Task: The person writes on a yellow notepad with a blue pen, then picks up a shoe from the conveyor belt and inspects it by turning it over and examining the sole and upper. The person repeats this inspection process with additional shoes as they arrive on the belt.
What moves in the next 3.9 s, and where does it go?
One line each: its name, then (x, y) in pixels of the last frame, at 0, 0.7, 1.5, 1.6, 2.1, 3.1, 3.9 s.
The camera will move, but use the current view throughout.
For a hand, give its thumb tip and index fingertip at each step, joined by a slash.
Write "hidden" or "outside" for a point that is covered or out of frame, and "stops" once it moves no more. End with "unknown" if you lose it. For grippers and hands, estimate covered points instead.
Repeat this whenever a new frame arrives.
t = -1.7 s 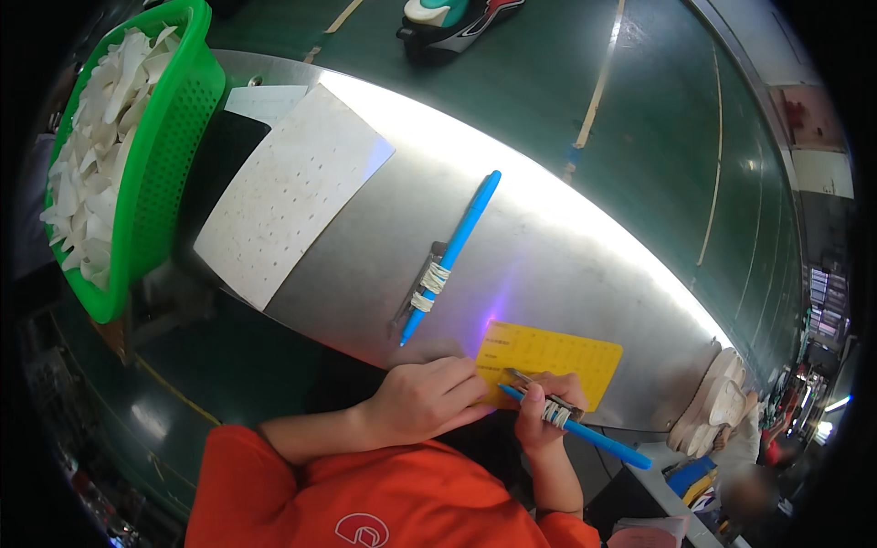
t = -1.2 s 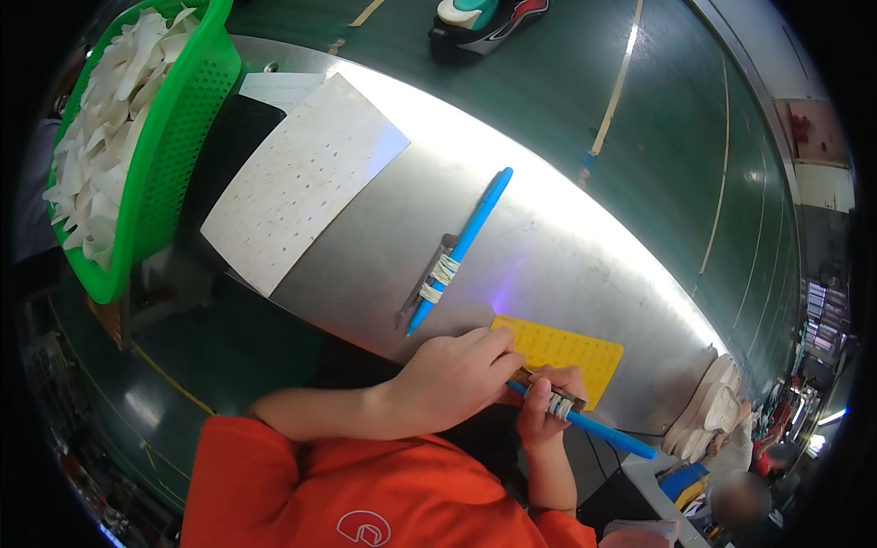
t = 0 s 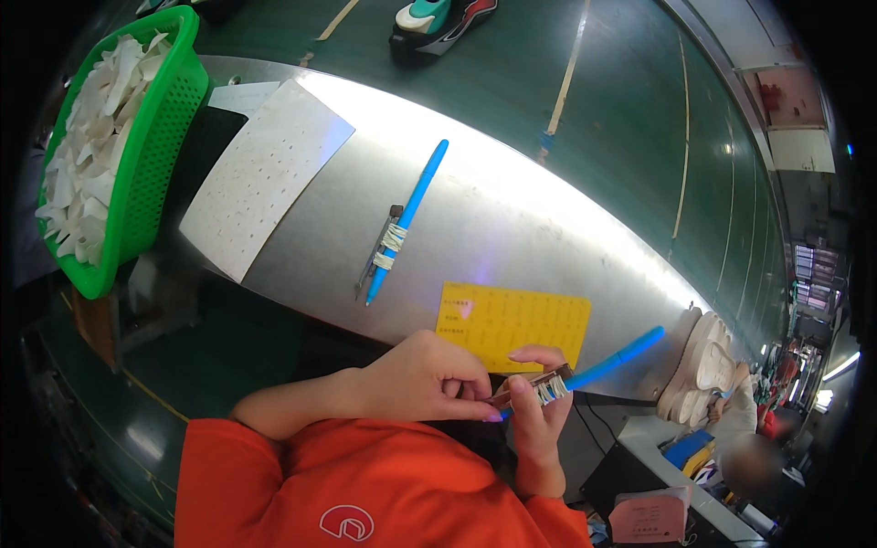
blue pen with banded metal guide: (578, 381) (566, 389) (546, 383) (548, 381) (540, 390) (564, 407) (562, 379)
left hand: (489, 420)/(474, 404) (448, 353)/(445, 337) (468, 358)/(468, 326) (470, 359)/(469, 329) (466, 355)/(464, 335) (468, 424)/(464, 410) (449, 380)/(440, 352)
right hand: (508, 385)/(517, 355) (515, 354)/(521, 357) (495, 350)/(505, 354) (496, 348)/(505, 353) (486, 346)/(492, 352) (479, 413)/(473, 366) (503, 363)/(503, 369)

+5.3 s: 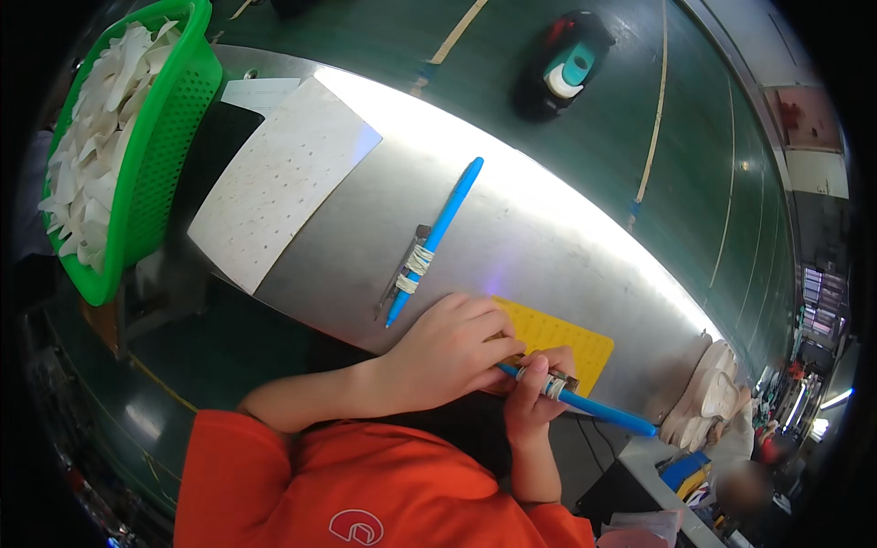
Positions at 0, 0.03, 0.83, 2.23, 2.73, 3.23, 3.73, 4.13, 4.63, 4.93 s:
blue pen with banded metal guide: (575, 400) (573, 401) (569, 403) (559, 406) (560, 397) (554, 409) (590, 392) (585, 383) (599, 338) (579, 368)
yellow notepad card: (545, 349) (546, 349) (539, 346) (532, 346) (527, 344) (528, 346) (528, 345) (524, 351) (524, 351) (515, 363)
left hand: (503, 379)/(516, 351) (504, 376)/(516, 350) (500, 371)/(513, 350) (491, 360)/(502, 348) (490, 376)/(512, 337) (486, 379)/(512, 341) (485, 379)/(513, 338) (463, 451)/(473, 433) outside (431, 389)/(463, 389)
right hand: (533, 355)/(526, 364) (532, 356)/(525, 363) (531, 358)/(521, 367) (525, 358)/(520, 365) (530, 356)/(522, 363) (521, 364)/(525, 367) (600, 365)/(579, 364) (579, 349)/(564, 353) (600, 313)/(585, 318) (573, 348)/(555, 359)

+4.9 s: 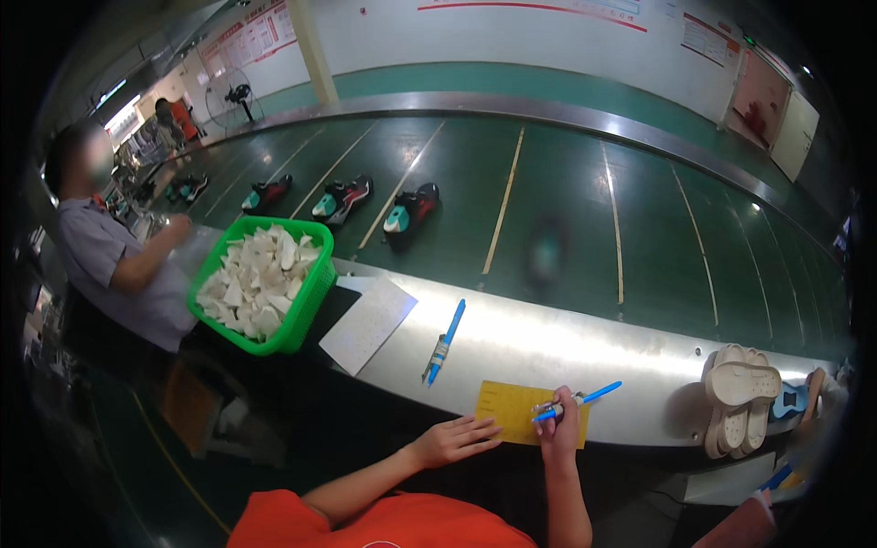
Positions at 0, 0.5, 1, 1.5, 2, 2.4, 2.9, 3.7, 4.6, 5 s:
blue pen with banded metal guide: (578, 401) (607, 449) (575, 447) (552, 411) (557, 387) (559, 401) (584, 430) (579, 426) (655, 441) (634, 429)
blue pen with banded metal guide: (447, 341) (447, 341) (447, 341) (516, 376) (537, 380) (546, 397) (577, 421) (590, 411) (672, 430) (650, 412)
yellow notepad card: (532, 414) (351, 301) (341, 311) stops
black and red shoe on teal last: (547, 251) (547, 251) (547, 251) (547, 251) (547, 251) (547, 251) (547, 251) (547, 251) (572, 246) (505, 353)
left hand: (475, 443)/(497, 437) (333, 345)/(335, 334) (431, 345)/(416, 338) (502, 391)/(502, 389) (519, 403)/(524, 395) (517, 432)/(529, 405) (537, 452)/(543, 418) (531, 402)/(540, 389) (569, 262)/(562, 225) (511, 411)/(475, 336)
right hand: (566, 388)/(558, 401) (597, 436)/(586, 445) (557, 441)/(545, 437) (532, 419)/(528, 424) (531, 403)/(530, 403) (529, 419)/(534, 414) (564, 420)/(552, 416) (539, 407)/(566, 383) (648, 426)/(652, 415) (626, 413)/(626, 403)

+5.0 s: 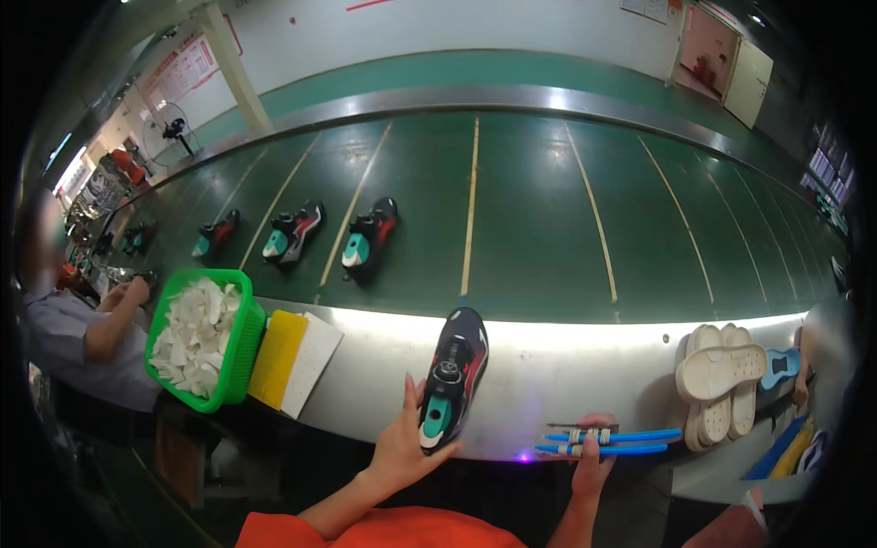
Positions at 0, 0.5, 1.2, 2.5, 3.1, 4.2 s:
blue pen with banded metal guide: (600, 451) (602, 425) (591, 488) (546, 471) (573, 481) (581, 475)
blue pen with banded metal guide: (612, 437) (620, 407) (622, 495) (574, 493) (615, 482) (591, 459)
black and red shoe on teal last: (452, 379) (461, 380) (453, 419) (448, 418) (456, 430) (453, 415)
left hand: (459, 446)/(406, 374) (488, 323)/(476, 314) (492, 412)/(492, 362) (498, 417)/(503, 374) (503, 433)/(510, 391) (465, 362)/(446, 341)
right hand: (588, 435)/(588, 423) (608, 410)/(605, 390) (570, 470)/(624, 460) (519, 458)/(590, 461) (565, 451)/(639, 435) (602, 447)/(591, 445)

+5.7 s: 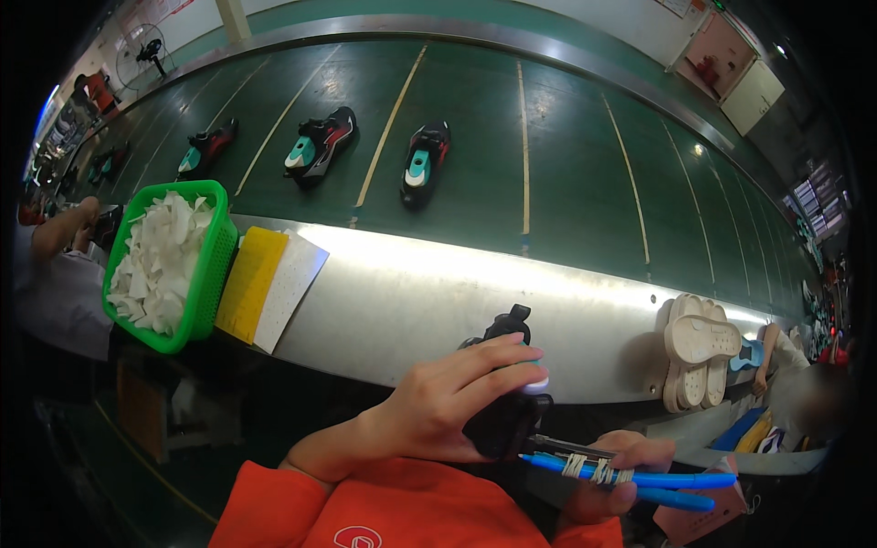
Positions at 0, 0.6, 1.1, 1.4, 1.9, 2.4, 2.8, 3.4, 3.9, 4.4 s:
blue pen with banded metal guide: (636, 492) (604, 503) (594, 522) (594, 535) (578, 404) (573, 367) (577, 363) (571, 357) (566, 372) (567, 455)
blue pen with banded metal guide: (625, 477) (600, 491) (588, 502) (584, 511) (595, 389) (589, 357) (587, 354) (580, 348) (581, 366) (596, 463)
black and red shoe on teal last: hidden (469, 392) (446, 392) (435, 388) (450, 354) (506, 180) (526, 176) stops
black and red shoe on teal last: (425, 163) (425, 163) (425, 163) (425, 163) (425, 163) (425, 163) (440, 159) (422, 295) (424, 311) (451, 394)
right hand: (629, 491)/(623, 453) (597, 505)/(601, 465) (556, 522)/(577, 477) (570, 532)/(597, 485) (607, 384)/(595, 379) (600, 353)/(586, 344) (596, 350)/(583, 344) (543, 338)/(573, 337) (549, 348)/(577, 349) (562, 445)/(600, 439)

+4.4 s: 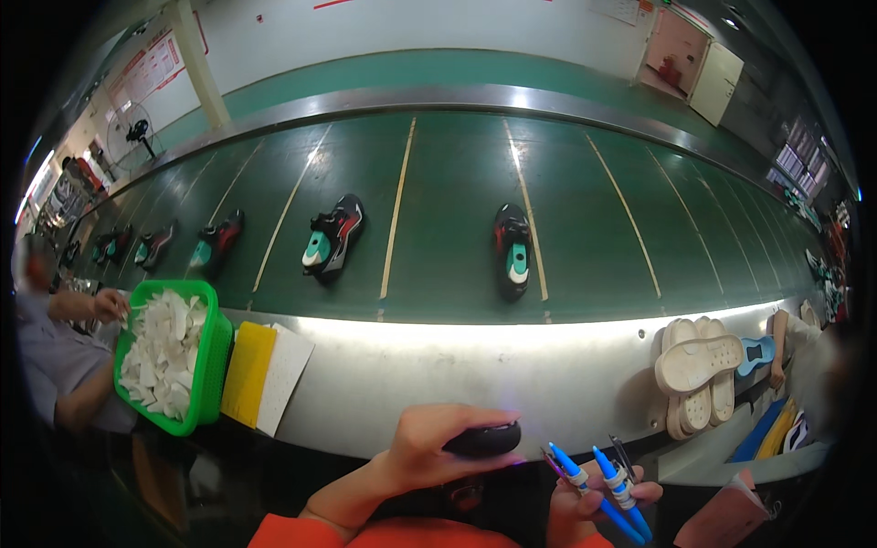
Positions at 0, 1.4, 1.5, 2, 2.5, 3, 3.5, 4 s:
blue pen with banded metal guide: (593, 493) (558, 472) (558, 472) (572, 480) (602, 491) (593, 457) (570, 459) (569, 472)
blue pen with banded metal guide: (622, 495) (588, 475) (587, 475) (600, 473) (630, 481) (610, 438) (574, 442) (572, 456)
black and red shoe on teal last: (473, 459) (461, 425) (460, 425) (464, 438) (462, 445) (436, 421) (429, 421) (411, 432)
left hand: (511, 454)/(506, 416) (499, 424)/(498, 382) (498, 425)/(497, 382) (506, 438)/(507, 397) (505, 445)/(507, 405) (479, 410)/(463, 373) (445, 392)/(414, 357) (423, 485)/(435, 486)
right hand: (586, 486)/(623, 473) (562, 464)/(603, 453) (561, 464)/(602, 455) (564, 471)/(612, 449) (574, 490)/(597, 471) (633, 437)/(611, 425) (589, 432)/(571, 432) (587, 446)/(573, 449)

